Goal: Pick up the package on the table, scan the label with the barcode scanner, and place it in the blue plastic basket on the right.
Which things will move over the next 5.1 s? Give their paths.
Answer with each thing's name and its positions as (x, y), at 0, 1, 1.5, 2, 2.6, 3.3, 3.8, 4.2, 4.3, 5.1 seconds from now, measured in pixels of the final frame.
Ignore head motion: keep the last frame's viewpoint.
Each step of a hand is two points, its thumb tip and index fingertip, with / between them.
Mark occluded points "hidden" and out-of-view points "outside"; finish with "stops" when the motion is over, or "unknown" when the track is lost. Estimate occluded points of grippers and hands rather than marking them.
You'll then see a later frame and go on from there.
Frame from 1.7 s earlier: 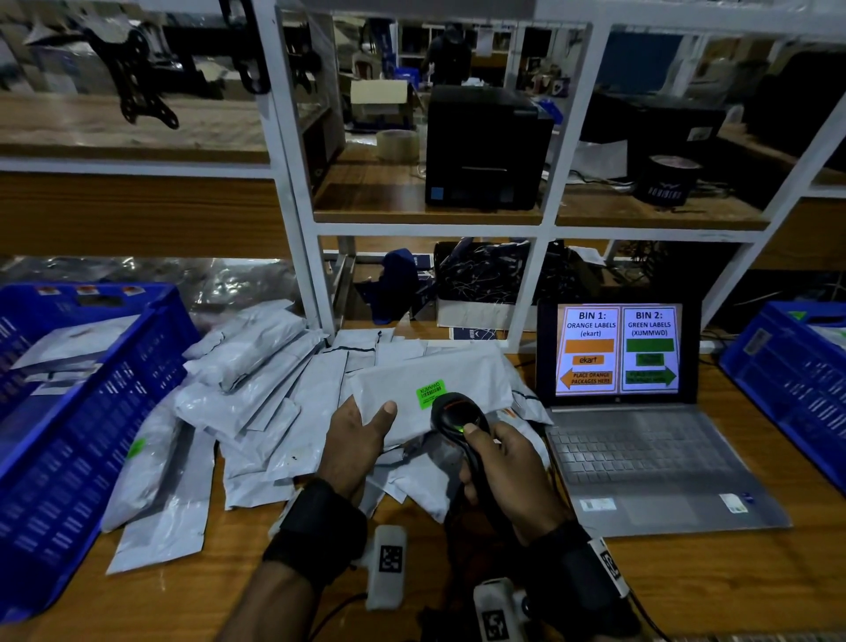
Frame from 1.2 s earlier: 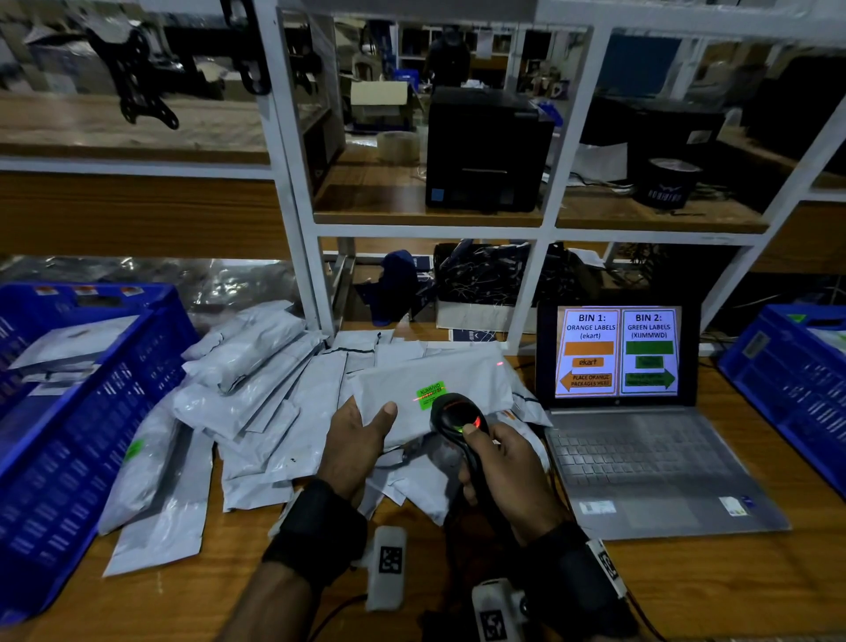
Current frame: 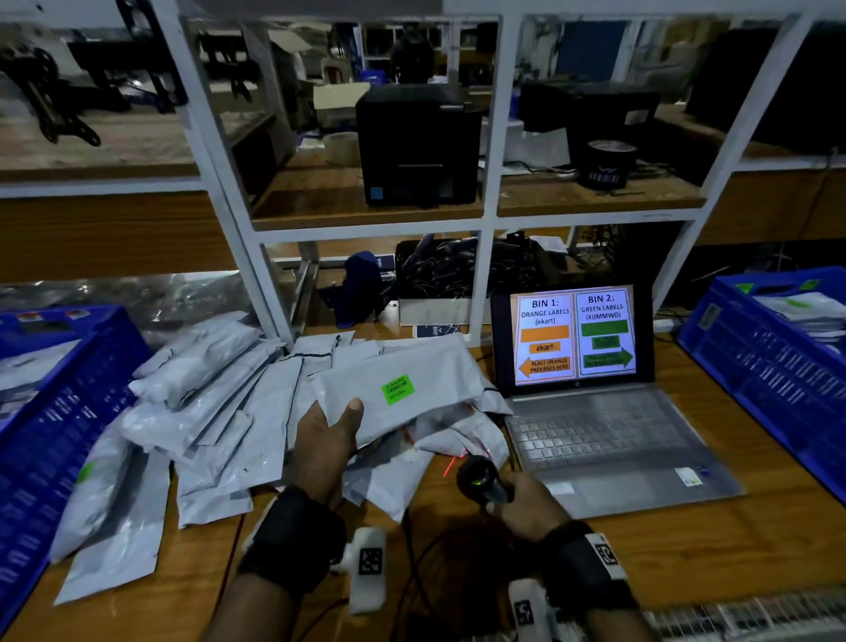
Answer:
flat white package with green label: (398, 388) (480, 433) (745, 463) outside outside (779, 382) (796, 380) (803, 378) (804, 378) outside
left hand: (357, 400)/(355, 384) (437, 455)/(434, 425) (704, 463)/(698, 435) outside (821, 331)/(790, 321) (815, 339)/(792, 314) (816, 338)/(798, 314) (817, 338)/(804, 315) (815, 338)/(803, 316) outside
right hand: (487, 510)/(487, 502) (628, 501)/(617, 482) outside outside outside outside outside outside outside outside

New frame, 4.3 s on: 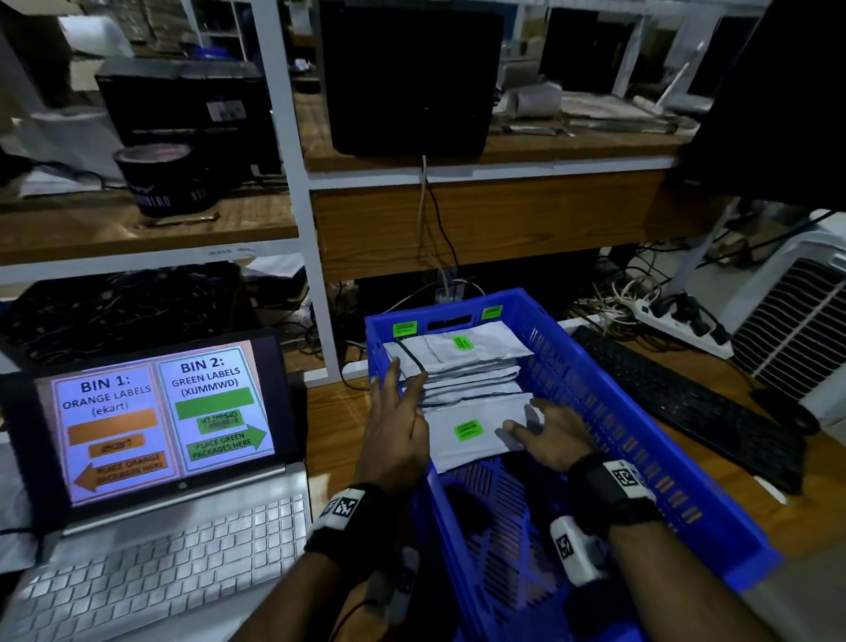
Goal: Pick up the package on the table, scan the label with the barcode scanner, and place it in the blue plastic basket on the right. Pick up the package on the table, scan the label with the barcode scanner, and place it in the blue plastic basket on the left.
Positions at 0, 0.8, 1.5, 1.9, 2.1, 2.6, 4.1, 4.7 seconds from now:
flat white package with green label: (477, 429) (467, 486) (467, 486) hidden hidden hidden hidden hidden
left hand: (419, 407)/(424, 372) outside/(308, 609) outside outside outside outside outside outside
right hand: (505, 421)/(534, 411) outside/(444, 593) outside outside outside outside outside outside

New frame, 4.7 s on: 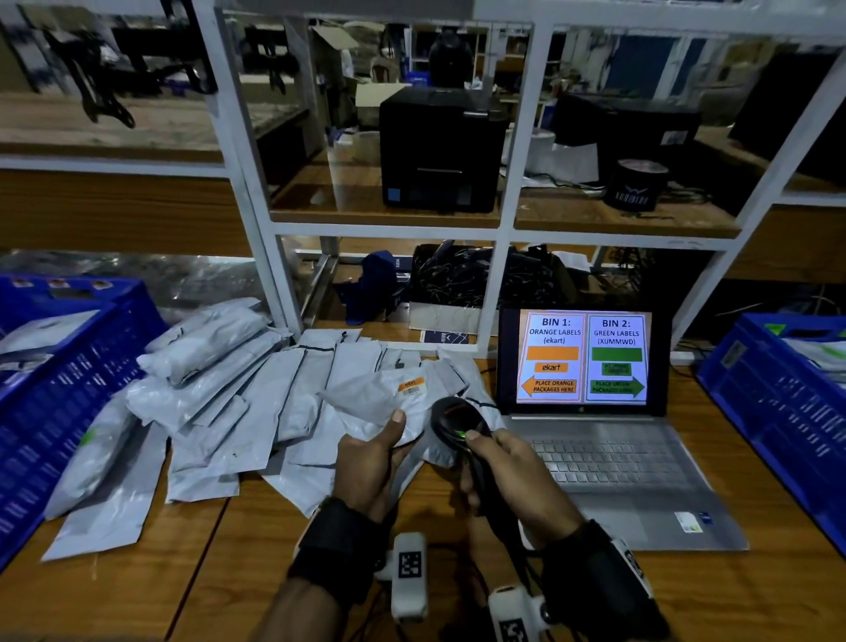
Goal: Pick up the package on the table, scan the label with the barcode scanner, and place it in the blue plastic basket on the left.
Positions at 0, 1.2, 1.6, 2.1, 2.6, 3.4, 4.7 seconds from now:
black handheld barcode scanner: (471, 447) (453, 442) (475, 478) (478, 507) (473, 505) (465, 503) (465, 503)
thin crumpled white package with orange label: (393, 396) (387, 397) (367, 389) (353, 398) (212, 527) outside (50, 323)
left hand: (400, 415)/(402, 410) (396, 415)/(396, 407) (374, 405)/(379, 398) (351, 423)/(366, 413) (193, 558)/(221, 510) outside (18, 336)/(22, 320)
right hand: (468, 432)/(469, 456) (447, 421)/(451, 442) (454, 484)/(472, 486) (460, 516)/(476, 494) (277, 598)/(351, 490) outside (64, 335)/(94, 297)

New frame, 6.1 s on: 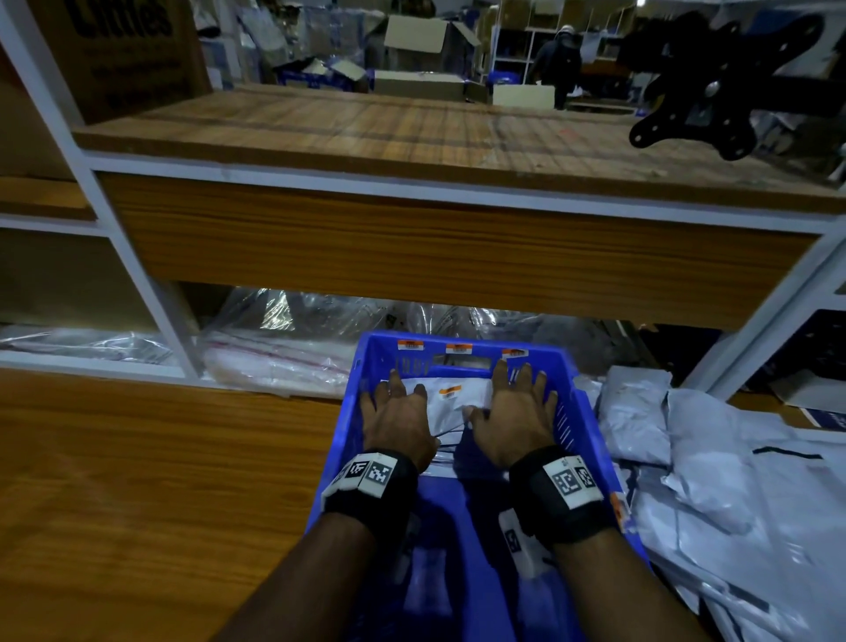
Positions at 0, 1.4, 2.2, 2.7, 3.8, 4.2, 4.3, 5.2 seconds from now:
thin crumpled white package with orange label: (449, 401) (484, 425) stops
puffy white package with orange label: (710, 457) (714, 451) outside outside outside outside outside outside
left hand: (436, 440)/(418, 387) (783, 542)/(732, 473) outside outside outside outside outside outside
right hand: (468, 402)/(505, 359) outside outside outside outside outside outside outside

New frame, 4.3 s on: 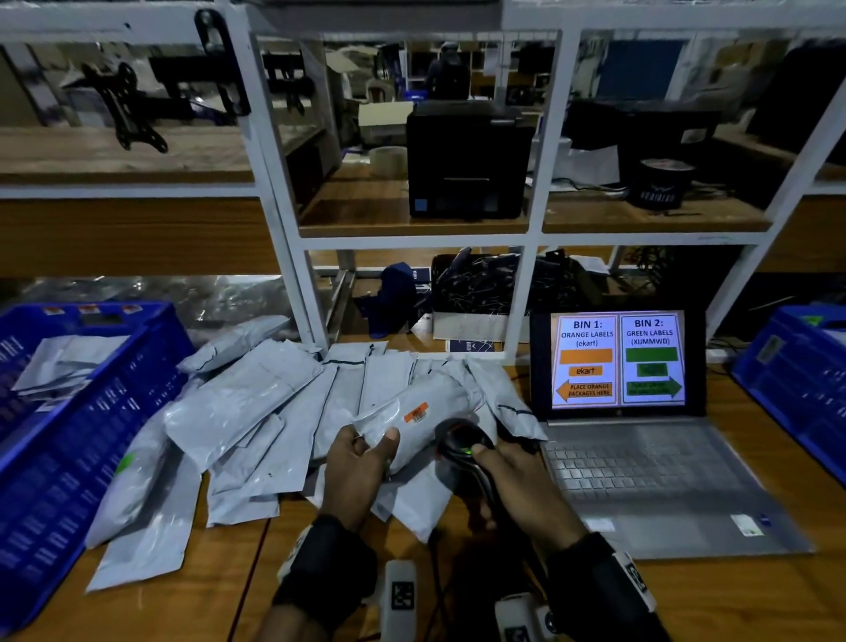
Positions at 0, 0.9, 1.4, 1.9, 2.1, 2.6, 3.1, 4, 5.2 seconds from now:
black handheld barcode scanner: (473, 461) (460, 465) (486, 481) (512, 511) (492, 517) (492, 517) hidden hidden hidden
thin crumpled white package with orange label: (69, 360) (69, 360) (69, 360) (69, 360) (69, 360) (69, 360) (69, 360) (43, 401) (17, 377)
puffy white package with orange label: (410, 418) (413, 426) (409, 424) (396, 430) (361, 433) (99, 455) outside outside outside
left hand: (397, 428)/(386, 423) (394, 442)/(381, 429) (390, 439)/(375, 431) (358, 438)/(356, 432) (312, 438)/(318, 431) (26, 444)/(59, 441) outside (48, 379)/(73, 376) (27, 344)/(15, 358)
right hand: (474, 447)/(477, 473) (462, 450)/(469, 479) (475, 473)/(503, 496) (512, 510)/(520, 506) (486, 467)/(507, 443) (88, 497)/(129, 404) outside/(25, 349) outside/(7, 302) (32, 327)/(62, 310)

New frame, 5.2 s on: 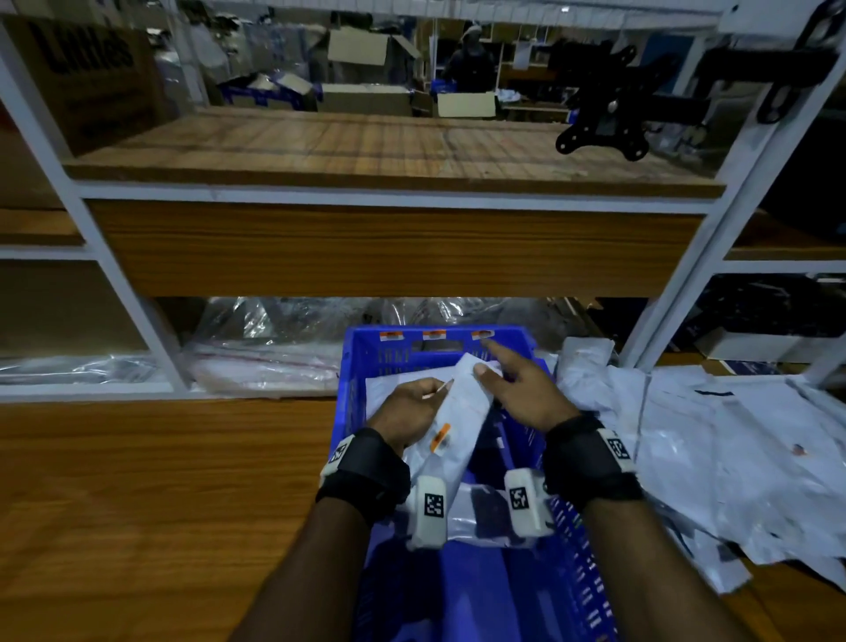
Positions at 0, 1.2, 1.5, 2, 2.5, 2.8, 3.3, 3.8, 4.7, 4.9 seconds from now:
thin crumpled white package with orange label: (449, 426) (442, 382) (440, 378) (432, 375) (435, 371) (444, 371) (445, 379) stops
puffy white package with orange label: (473, 516) (473, 516) (473, 516) (473, 516) (473, 516) (452, 499) (439, 477) hidden hidden (523, 488)
left hand: (453, 386)/(454, 404) (423, 438)/(413, 375) (407, 412)/(409, 375) (418, 417)/(404, 385) (401, 391)/(402, 374) (397, 369)/(399, 355) (382, 363)/(393, 335) (387, 339)/(392, 330) (601, 328)/(604, 318) (765, 409)/(740, 390)
right hand: (477, 366)/(477, 342) (470, 407)/(494, 362) (466, 422)/(491, 362) (471, 413)/(479, 357) (479, 395)/(501, 358) (482, 508)/(482, 470) (442, 484)/(445, 455) (437, 444)/(446, 437) (705, 461)/(713, 446) (798, 514)/(797, 505)

